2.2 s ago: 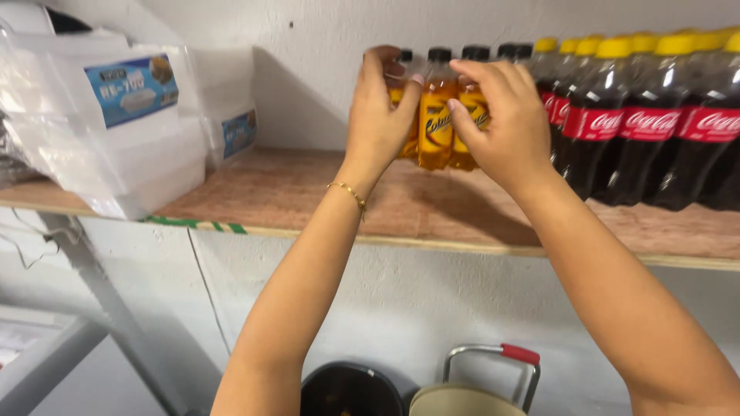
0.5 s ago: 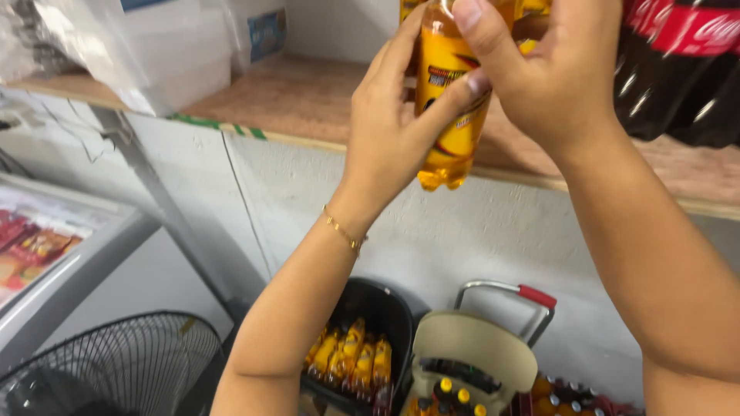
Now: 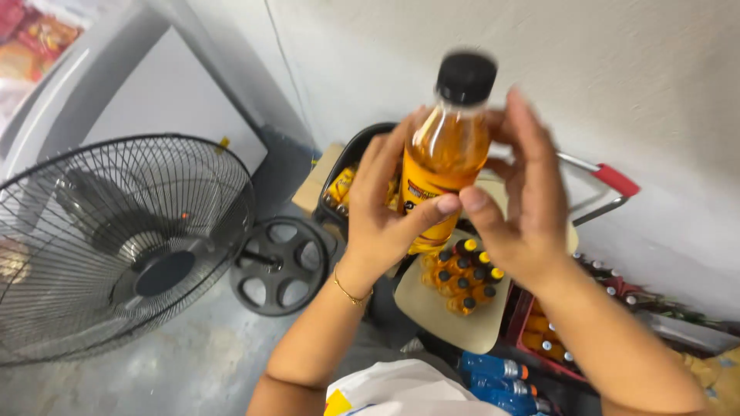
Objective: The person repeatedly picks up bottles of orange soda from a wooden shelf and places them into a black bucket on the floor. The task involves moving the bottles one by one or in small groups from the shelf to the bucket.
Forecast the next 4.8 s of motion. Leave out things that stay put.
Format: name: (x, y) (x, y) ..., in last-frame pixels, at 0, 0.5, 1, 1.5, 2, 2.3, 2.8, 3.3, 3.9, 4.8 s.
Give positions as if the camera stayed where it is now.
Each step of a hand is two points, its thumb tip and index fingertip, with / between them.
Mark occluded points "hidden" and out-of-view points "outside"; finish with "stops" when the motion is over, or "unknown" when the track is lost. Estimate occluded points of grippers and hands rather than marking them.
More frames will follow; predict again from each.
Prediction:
orange soda bottle with black cap: (442, 168) (373, 233) (369, 211) (368, 188) (368, 185) (352, 178) stops
left hand: (462, 204)/(418, 116) (376, 236)/(358, 219) (362, 230)/(357, 223) (363, 210)/(353, 203) (360, 210)/(350, 205) (356, 203)/(350, 200) (364, 130)/(355, 122) (387, 46)/(353, 10) unknown
right hand: (462, 192)/(512, 102) (371, 262)/(391, 225) (359, 218)/(385, 208) (356, 204)/(378, 190) (351, 205)/(364, 194) (346, 202)/(355, 188) (347, 145)/(355, 118) (401, 139)/(419, 74) unknown

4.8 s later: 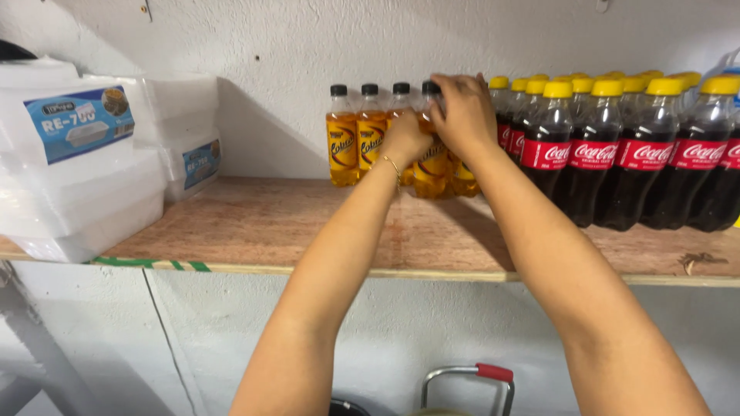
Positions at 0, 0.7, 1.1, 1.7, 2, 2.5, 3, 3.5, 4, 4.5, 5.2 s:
orange soda bottle with black cap: (431, 150) (375, 209) (348, 344) outside outside outside outside outside stops
left hand: (425, 136)/(417, 129) (384, 186)/(363, 183) (366, 368)/(329, 304) outside outside outside outside outside (263, 378)/(223, 380) (277, 324)/(220, 324) (448, 85)/(414, 84)
right hand: (436, 103)/(435, 78) (408, 181)/(404, 166) (368, 384)/(373, 292) outside outside outside outside outside (283, 392)/(285, 362) (306, 364)/(304, 331) (436, 149)/(466, 116)

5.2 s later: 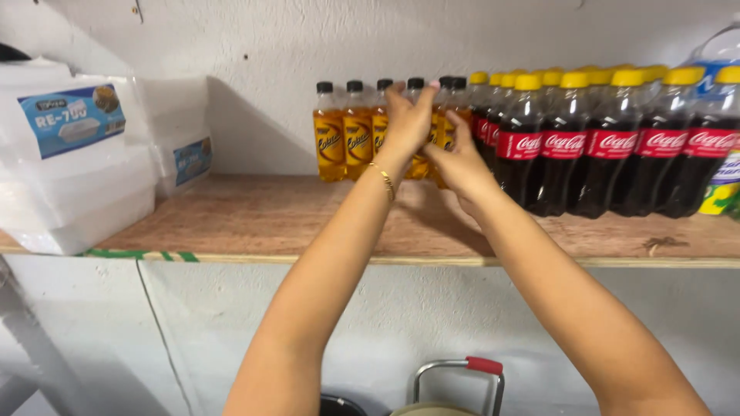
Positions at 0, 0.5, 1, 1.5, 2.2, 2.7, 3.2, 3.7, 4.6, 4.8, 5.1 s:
orange soda bottle with black cap: (449, 133) (447, 128) (436, 128) (416, 182) outside outside outside outside outside outside outside
left hand: (432, 85)/(402, 86) (473, 116)/(447, 121) (448, 103)/(422, 105) (426, 163)/(397, 144) outside outside outside outside outside outside outside/(296, 408)
right hand: (421, 143)/(449, 114) (424, 158)/(450, 125) (425, 152)/(452, 109) (411, 234)/(440, 164) outside outside outside outside outside outside (325, 407)/(334, 384)

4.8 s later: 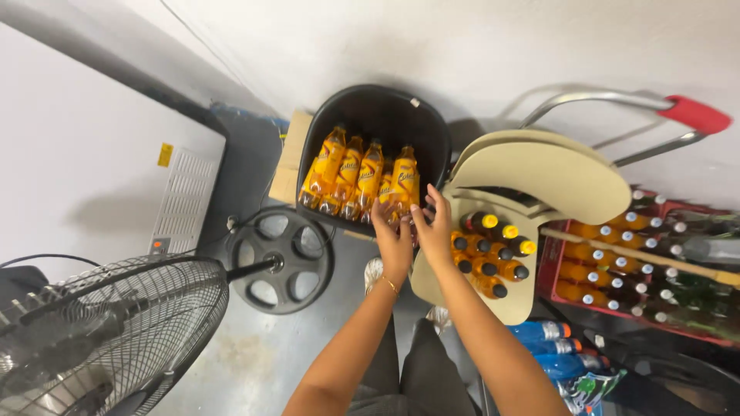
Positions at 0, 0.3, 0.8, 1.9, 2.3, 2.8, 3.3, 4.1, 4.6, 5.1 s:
orange soda bottle with black cap: hidden hidden hidden hidden hidden hidden hidden (403, 255) (348, 214) (336, 168)
left hand: (405, 219)/(372, 201) (416, 210)/(372, 189) (449, 214)/(359, 183) unknown
right hand: (412, 206)/(429, 184) (419, 195)/(436, 165) (494, 267)/(507, 224) unknown

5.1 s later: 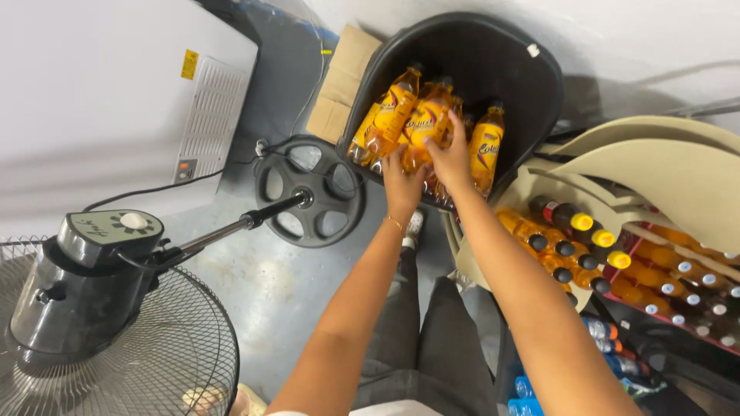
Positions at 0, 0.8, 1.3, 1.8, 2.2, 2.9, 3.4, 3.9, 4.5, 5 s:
left hand: (428, 165)/(405, 143) (430, 153)/(403, 129) (442, 151)/(422, 136) (518, 272)/(552, 157) unknown
right hand: (420, 137)/(446, 110) (426, 139)/(445, 117) (448, 143)/(458, 121) (655, 258)/outside unknown

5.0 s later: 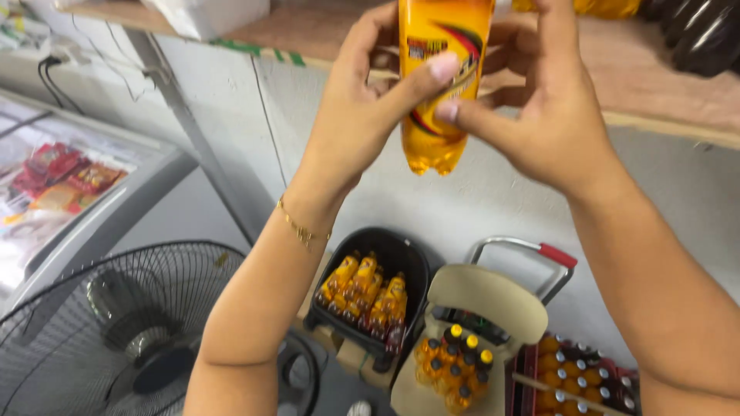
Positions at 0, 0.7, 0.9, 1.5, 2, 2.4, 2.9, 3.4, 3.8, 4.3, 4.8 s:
orange soda bottle with black cap: (442, 69) (400, 263) (399, 277) (399, 262) (400, 255) (400, 249) (396, 241) (396, 241) hidden hidden hidden
left hand: (441, 75)/(421, 11) (401, 308)/(396, 302) (397, 315)/(391, 324) (396, 300)/(395, 311) (394, 291)/(395, 301) (398, 293)/(394, 298) (400, 288)/(396, 291) (396, 261)/(392, 258) (390, 199)/(382, 190) (401, 100)/(380, 73) outside
right hand: (444, 116)/outside (402, 289)/(428, 258) (400, 297)/(423, 274) (401, 278)/(418, 266) (403, 284)/(411, 271) (403, 279)/(409, 268) (402, 282)/(408, 270) (398, 257)/(396, 245) (405, 211)/(400, 198) (452, 162)/(451, 152) outside

